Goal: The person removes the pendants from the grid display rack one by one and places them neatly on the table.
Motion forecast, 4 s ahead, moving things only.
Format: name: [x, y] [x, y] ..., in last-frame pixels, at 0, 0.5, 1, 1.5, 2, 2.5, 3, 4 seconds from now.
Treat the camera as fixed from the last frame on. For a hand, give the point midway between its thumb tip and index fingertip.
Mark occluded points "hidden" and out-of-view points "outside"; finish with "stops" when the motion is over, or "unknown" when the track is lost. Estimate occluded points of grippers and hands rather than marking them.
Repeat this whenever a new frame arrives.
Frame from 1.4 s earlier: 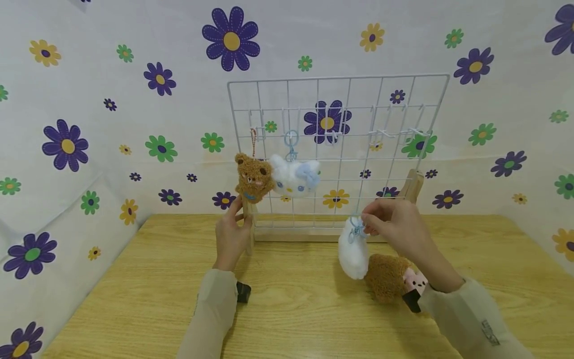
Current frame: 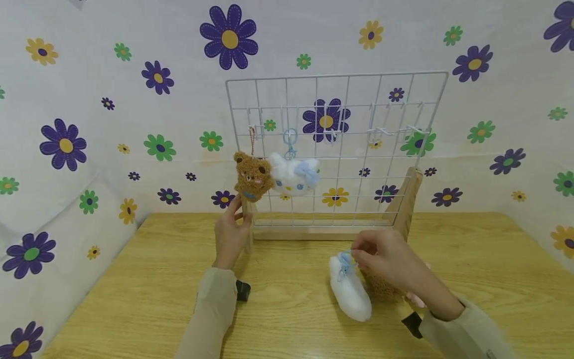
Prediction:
white Hello Kitty plush pendant: [350, 288] [333, 277] stops
right hand: [350, 251] [341, 244] [342, 246] [342, 235] [350, 207] [347, 190] [341, 173] [318, 150]

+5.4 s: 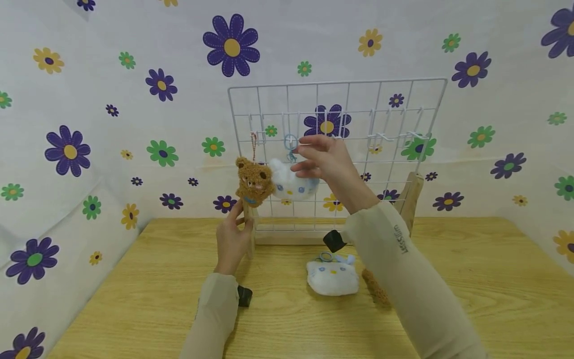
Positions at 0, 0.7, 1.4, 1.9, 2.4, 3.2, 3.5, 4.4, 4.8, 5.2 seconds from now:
white Hello Kitty plush pendant: [293, 182] [293, 181] [292, 182] [290, 183] [292, 183] [296, 195] [299, 214] [306, 234] [304, 239] [299, 242]
right hand: [300, 146] [296, 145] [298, 148] [299, 149] [302, 150] [308, 163] [311, 175] [312, 195] [310, 199] [307, 206]

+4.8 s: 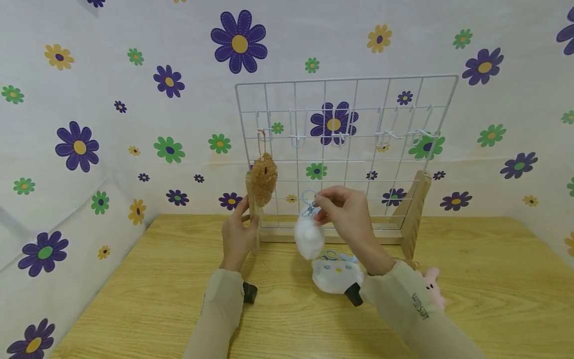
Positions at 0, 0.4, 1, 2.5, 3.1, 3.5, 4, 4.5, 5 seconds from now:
white Hello Kitty plush pendant: [309, 237] [304, 240] [306, 242] [293, 271] [287, 279] [292, 287] [290, 273] stops
right hand: [317, 197] [313, 204] [313, 207] [293, 229] [287, 237] [289, 241] [295, 236] [315, 219] [326, 195]

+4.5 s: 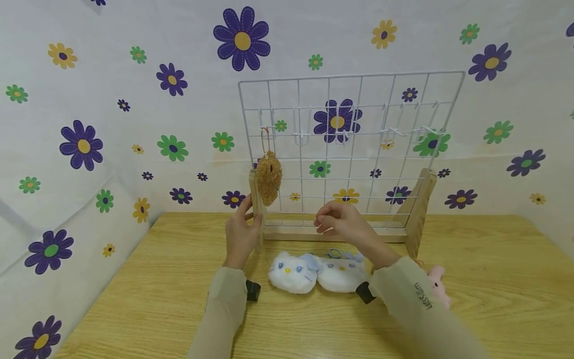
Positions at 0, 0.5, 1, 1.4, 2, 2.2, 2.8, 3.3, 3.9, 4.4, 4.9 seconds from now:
brown teddy bear plush pendant: [269, 178] [269, 178] [269, 178] [269, 178] [269, 178] [269, 178] [263, 181] [262, 182] [261, 192] [275, 209] [302, 213]
right hand: [319, 217] [329, 193] [322, 180] [310, 169] [285, 152] [282, 150] [269, 147] [263, 144] [259, 146] [274, 163] [302, 170]

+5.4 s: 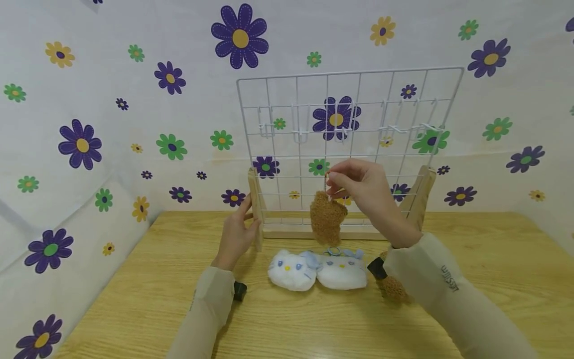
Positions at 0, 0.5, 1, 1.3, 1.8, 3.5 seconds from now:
brown teddy bear plush pendant: [327, 217] [356, 222] [384, 225] [400, 226] [435, 235] hidden
right hand: [329, 175] [362, 180] [390, 183] [411, 183] [446, 192] unknown

